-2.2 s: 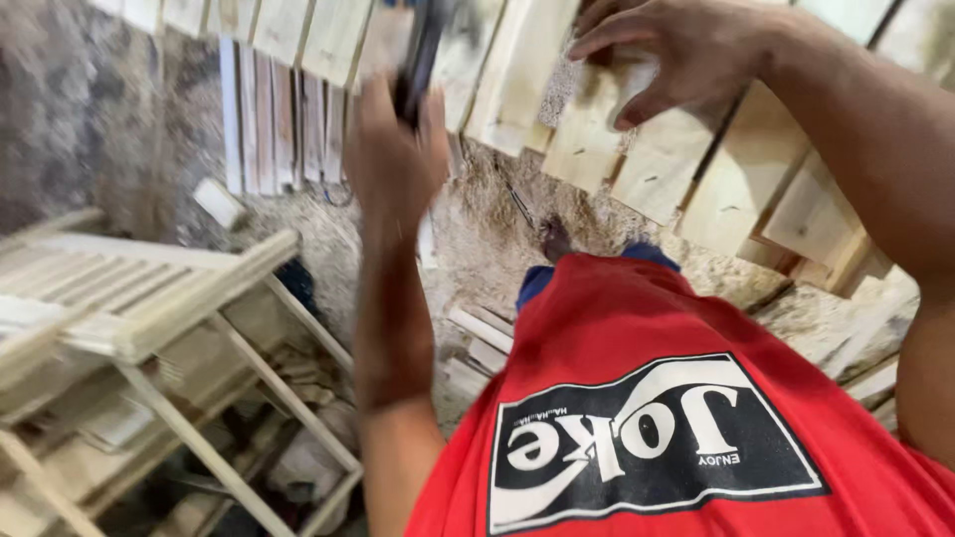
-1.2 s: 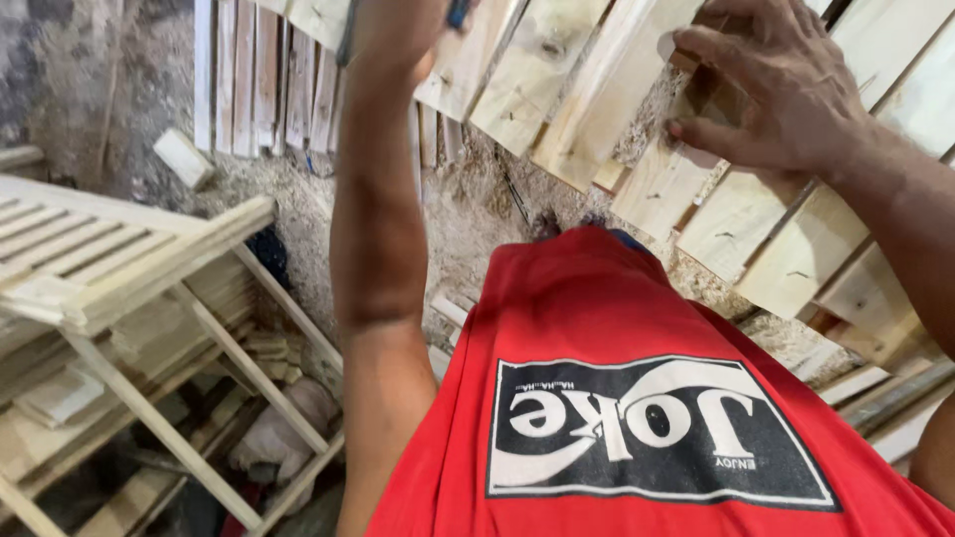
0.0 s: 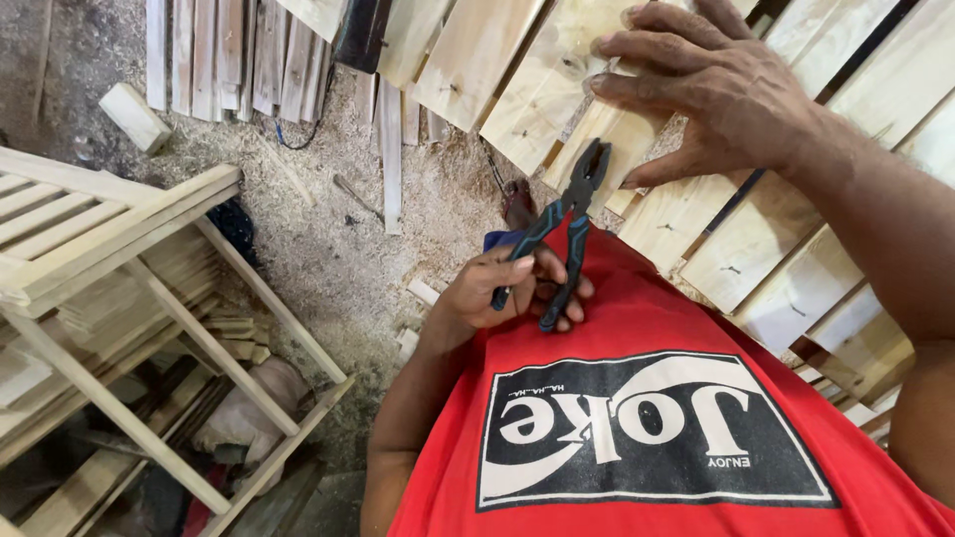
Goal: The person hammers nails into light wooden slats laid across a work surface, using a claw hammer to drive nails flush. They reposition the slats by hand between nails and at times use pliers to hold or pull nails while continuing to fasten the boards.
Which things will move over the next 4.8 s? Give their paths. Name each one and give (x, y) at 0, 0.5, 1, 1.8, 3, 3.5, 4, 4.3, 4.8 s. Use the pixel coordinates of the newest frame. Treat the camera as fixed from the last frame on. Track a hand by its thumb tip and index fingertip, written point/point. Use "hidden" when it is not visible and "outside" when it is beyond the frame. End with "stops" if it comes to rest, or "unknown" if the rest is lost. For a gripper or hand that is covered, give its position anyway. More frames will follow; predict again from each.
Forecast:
claw hammer with dark wooden handle: (361, 33) (361, 33) (361, 33) (361, 33) hidden hidden (335, 87) (405, 87) (478, 198)
pliers with blue and black handles: (567, 216) (563, 217) (579, 219) (492, 220) hidden (433, 7) stops
pale wooden slat with tan streaks: (618, 137) (619, 131) (600, 119) (614, 143) (610, 142) (609, 141) (617, 149) stops
left hand: (523, 263)/(554, 281) (527, 254)/(530, 291) (549, 248)/(556, 289) (463, 283)/(485, 268) unknown
right hand: (636, 182)/(597, 86) (630, 190)/(590, 96) (637, 181)/(601, 86) (648, 182)/(607, 82) (649, 177)/(615, 86) (646, 182)/(607, 93) (646, 184)/(610, 92) (647, 181)/(613, 91) (652, 175)/(619, 90)

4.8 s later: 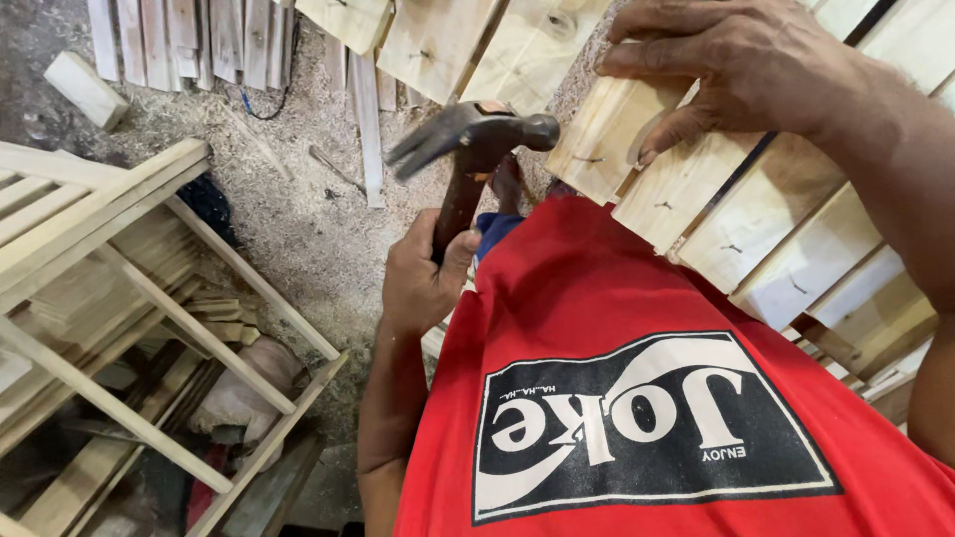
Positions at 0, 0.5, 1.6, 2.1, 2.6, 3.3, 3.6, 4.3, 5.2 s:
claw hammer with dark wooden handle: (466, 182) (518, 209) (517, 195) outside hidden hidden hidden hidden hidden
pliers with blue and black handles: outside outside outside outside outside outside (461, 196) (478, 163) (495, 154)
pale wooden slat with tan streaks: (609, 131) (632, 131) (602, 114) (614, 126) stops
pale wooden slat with dark knot: (530, 57) (530, 57) (530, 57) (530, 57) (536, 56) (533, 77) (535, 70) (527, 53) (526, 23)
left hand: (475, 232)/(461, 225) (508, 265)/(485, 238) (518, 248)/(493, 237) outside outside (374, 120)/(383, 110) (436, 270)/(462, 256) (450, 203)/(462, 239) (469, 196)/(491, 243)
right hand: (649, 151)/(614, 59) (633, 148)/(596, 57) (604, 129)/(565, 44) (627, 103)/outside (582, 123)/outside (573, 105)/outside (575, 105)/outside (560, 122)/outside (573, 65)/outside

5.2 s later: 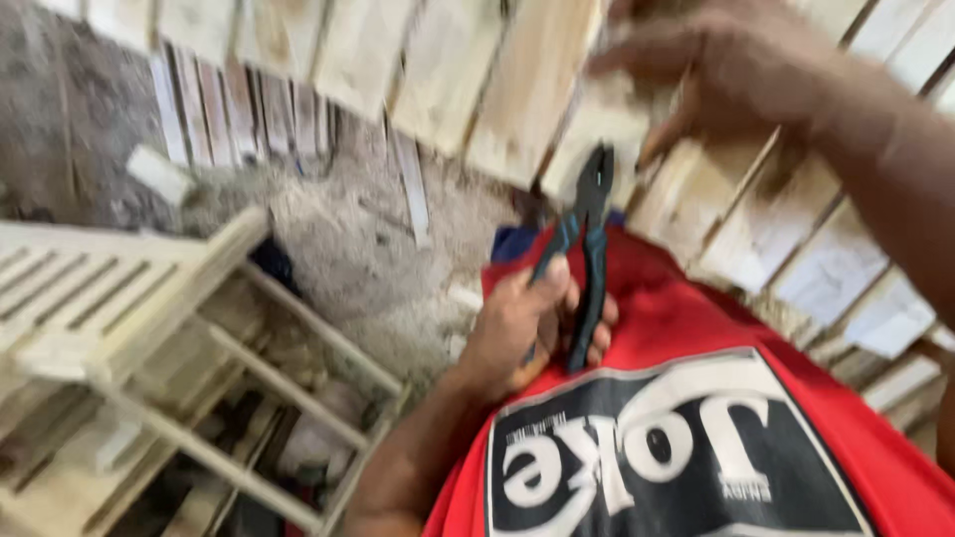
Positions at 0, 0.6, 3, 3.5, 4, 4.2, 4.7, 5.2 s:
claw hammer with dark wooden handle: hidden hidden hidden hidden (259, 70) (349, 190) (475, 218) (479, 221)
pliers with blue and black handles: (583, 236) (563, 218) outside outside hidden hidden hidden hidden
pale wooden slat with dark knot: (604, 127) (602, 114) (606, 144) (601, 143) (605, 145) stops
left hand: (549, 262)/(574, 302) (528, 244)/(550, 276) unknown
right hand: (643, 144)/(589, 68) (633, 166)/(586, 57) (637, 165)/(587, 93) (639, 158)/(586, 87) (635, 157)/(584, 88) (640, 157)/(583, 90) (637, 155)/(596, 73) (637, 157)/(594, 77)

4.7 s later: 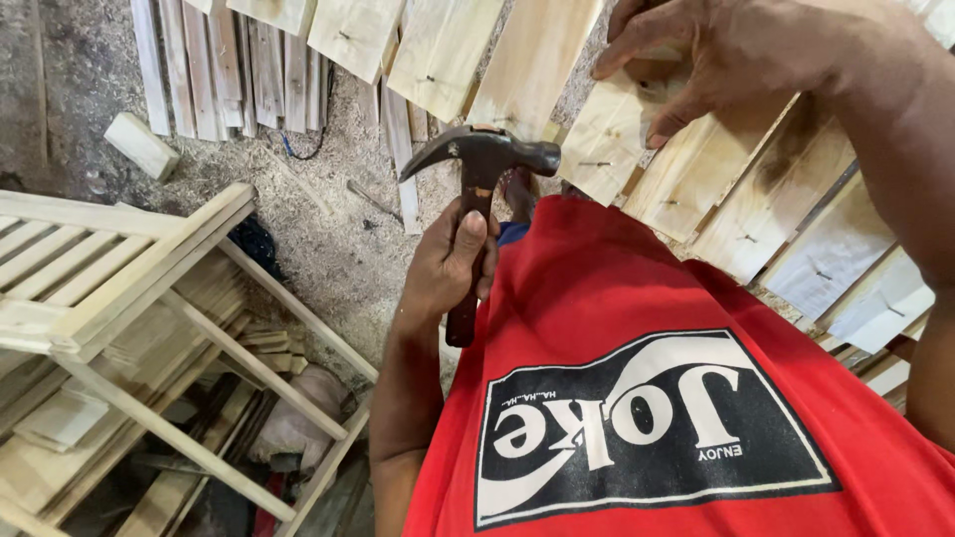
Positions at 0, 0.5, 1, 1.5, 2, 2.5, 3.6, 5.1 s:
claw hammer with dark wooden handle: (475, 201) (479, 205) (477, 210) (522, 237) (571, 295) (381, 183) outside outside
pale wooden slat with dark knot: (612, 131) (616, 138) (613, 138) (606, 150) (604, 143) (620, 147) (544, 150) (544, 150)
left hand: (472, 215)/(489, 231) (480, 221)/(490, 235) (495, 240)/(481, 234) (516, 285)/(491, 233) (543, 273)/(526, 224) (409, 221)/(369, 179) unknown
right hand: (640, 147)/(603, 61) (639, 149)/(601, 65) (629, 143)/(593, 65) (613, 135)/(580, 48) (606, 135)/(565, 66) (626, 130)/(582, 52) (567, 122)/(529, 10) (562, 133)/(527, 18)

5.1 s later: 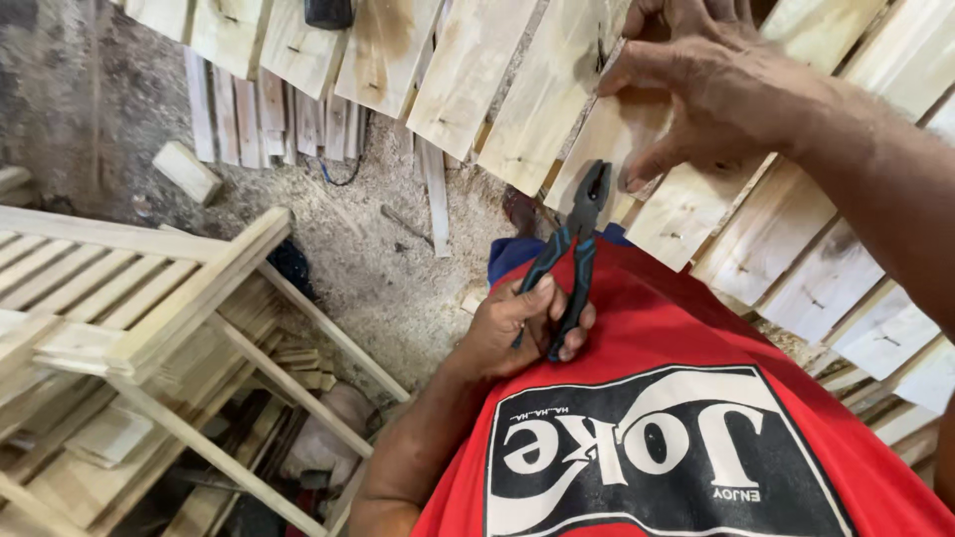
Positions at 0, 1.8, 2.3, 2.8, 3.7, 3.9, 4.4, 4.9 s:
claw hammer with dark wooden handle: (328, 13) hidden hidden hidden (518, 304) (510, 302) (480, 322) (501, 302)
pliers with blue and black handles: (571, 242) hidden hidden hidden hidden hidden (370, 62) (370, 62)
pinkish wooden slat: (612, 142) (579, 190) (594, 194) (570, 209) (575, 195) (574, 196) (564, 167) (559, 170)
right hand: (639, 194)/(609, 92) (626, 214)/(574, 129) (648, 217)/(601, 127) (609, 229)/(566, 152) (617, 216)/(574, 141) (611, 217)/(573, 140) (586, 194)/(544, 121) (583, 184)/(543, 104)

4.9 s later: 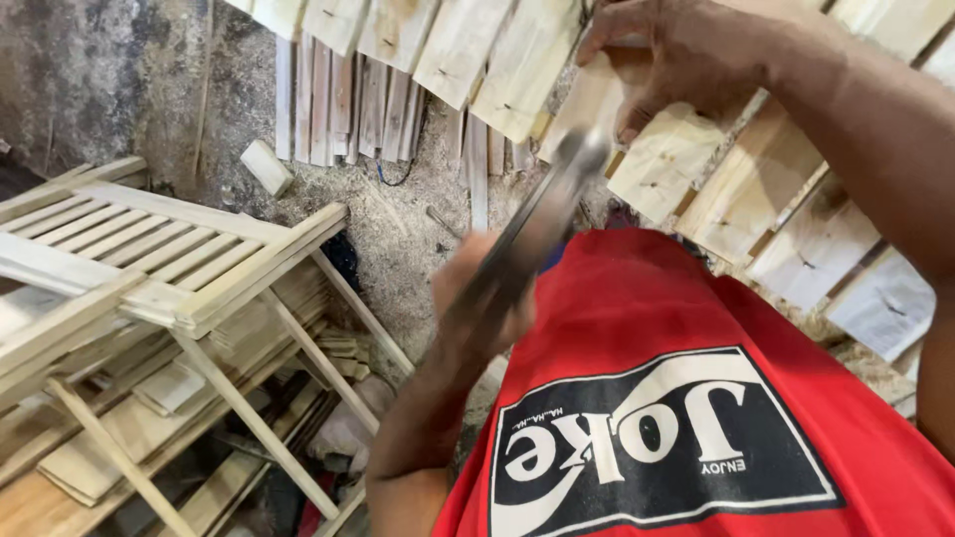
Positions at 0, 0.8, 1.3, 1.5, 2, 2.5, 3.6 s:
claw hammer with dark wooden handle: (522, 239) (367, 87) outside stops
pliers with blue and black handles: outside outside outside outside (505, 198) (520, 189) (543, 191)
pinkish wooden slat: (594, 101) (602, 134) stops
pale yellowish wooden slat: (525, 69) (514, 63) (500, 61) (510, 66) (520, 69) (520, 52) (523, 78)
right hand: (625, 140)/(587, 56) (619, 142)/(592, 28) (609, 145)/(587, 37) (596, 141)/(574, 30) (592, 120)/(563, 22) (582, 134)/(547, 50) (616, 132)/(575, 44)

